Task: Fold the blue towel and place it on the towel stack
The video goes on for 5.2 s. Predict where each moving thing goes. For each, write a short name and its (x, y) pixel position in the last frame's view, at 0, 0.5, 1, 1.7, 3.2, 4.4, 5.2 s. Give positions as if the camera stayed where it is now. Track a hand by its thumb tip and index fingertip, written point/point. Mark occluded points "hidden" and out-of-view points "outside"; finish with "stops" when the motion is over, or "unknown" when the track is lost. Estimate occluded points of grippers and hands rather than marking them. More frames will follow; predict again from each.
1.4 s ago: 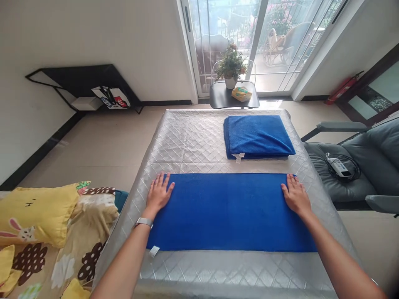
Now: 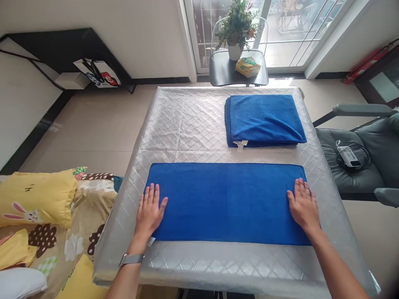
left hand: (167, 199)/(159, 184) (224, 217)/(219, 196) (161, 219)/(151, 205) (229, 223)/(224, 202) (157, 214)/(145, 201) (231, 191)/(227, 172) (173, 175)/(164, 166)
right hand: (288, 192)/(296, 178) (230, 212)/(231, 196) (292, 218)/(301, 203) (231, 212)/(233, 196) (305, 215)/(318, 202) (231, 186)/(230, 171) (294, 181)/(300, 169)

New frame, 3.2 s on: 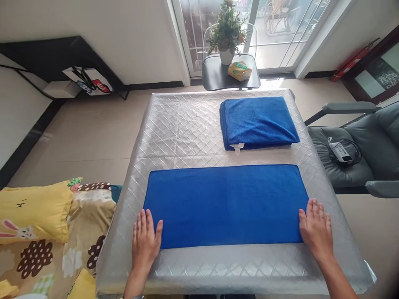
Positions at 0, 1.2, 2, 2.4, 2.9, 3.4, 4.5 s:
blue towel: (228, 204) (228, 204) (228, 204) (228, 204) (230, 204) (231, 206) (199, 207)
left hand: (159, 223)/(145, 211) (231, 195)/(225, 176) (172, 183)/(163, 174) (334, 247)/(319, 230) (327, 242)/(323, 239) (308, 239)/(307, 239) (133, 245)/(134, 242)
right hand: (303, 213)/(314, 199) (231, 190)/(228, 175) (290, 180)/(295, 169) (298, 169)/(295, 164) (295, 168)/(296, 167) (295, 170)/(298, 171) (151, 175)/(149, 172)

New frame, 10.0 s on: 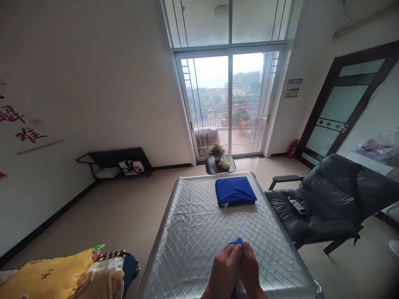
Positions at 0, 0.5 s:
blue towel: (237, 248) (220, 258)
left hand: (239, 253)/(242, 246) (194, 245)/(198, 240)
right hand: (238, 247)/(237, 250) (248, 266)/(245, 260)

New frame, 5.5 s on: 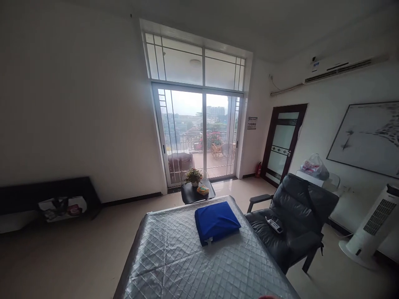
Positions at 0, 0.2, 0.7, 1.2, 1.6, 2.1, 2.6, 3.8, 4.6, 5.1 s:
blue towel: hidden hidden hidden outside (209, 258) (209, 295) stops

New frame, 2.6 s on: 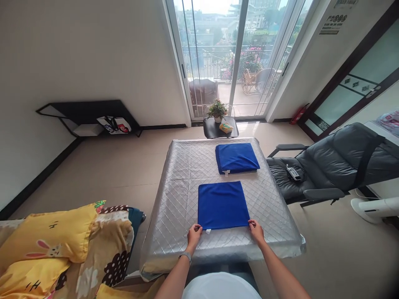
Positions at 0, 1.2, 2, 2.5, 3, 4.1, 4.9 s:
right hand: (250, 223)/(247, 222) (246, 218)/(244, 211) (239, 218)/(240, 207) (240, 217)/(242, 206) (237, 206)/(239, 196) (235, 200)/(236, 190) (239, 197)/(238, 187)

